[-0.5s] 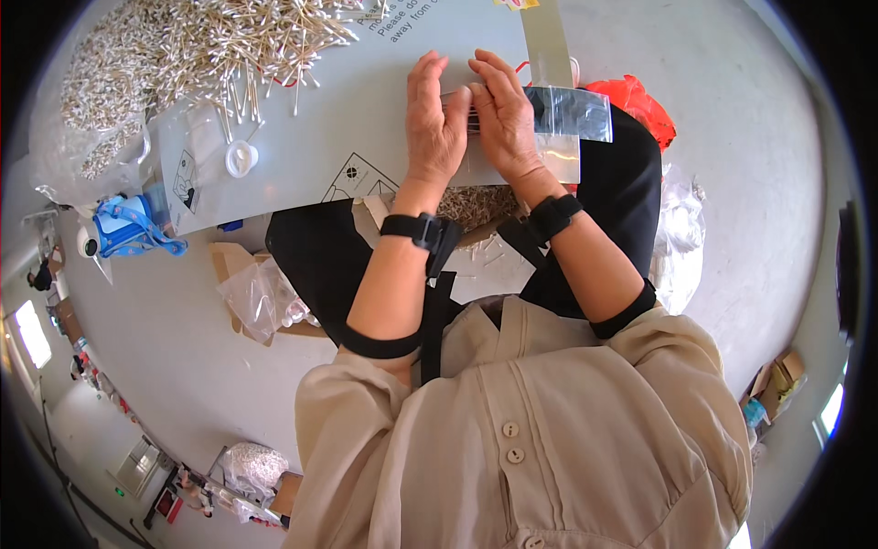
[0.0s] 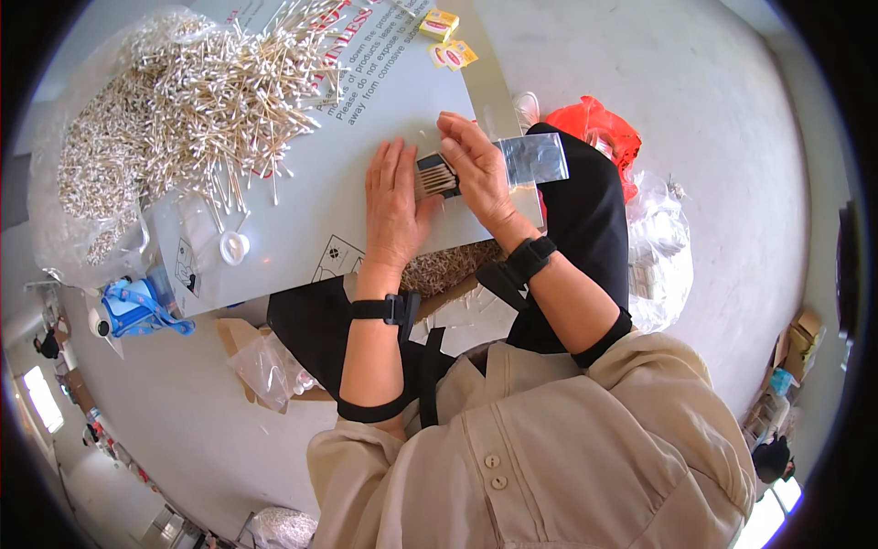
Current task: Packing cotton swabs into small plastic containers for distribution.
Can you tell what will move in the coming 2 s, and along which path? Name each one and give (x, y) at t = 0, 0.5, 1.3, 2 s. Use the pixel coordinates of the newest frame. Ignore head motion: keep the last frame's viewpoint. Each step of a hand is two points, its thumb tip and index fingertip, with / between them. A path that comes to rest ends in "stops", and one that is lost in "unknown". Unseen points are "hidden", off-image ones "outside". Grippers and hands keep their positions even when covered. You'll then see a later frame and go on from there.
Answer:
row of aligned cotton swabs: (436, 176) (438, 185) (418, 187) (422, 188)
few loose cotton swabs: hidden hidden (358, 116) (378, 150)
left hand: (435, 195)/(413, 148) (444, 206)/(413, 158) (351, 123)/(348, 123) (339, 120)/(340, 119)
right hand: (445, 139)/(441, 121) (437, 139)/(439, 134) (436, 164)/(441, 156) (439, 167)/(443, 163)

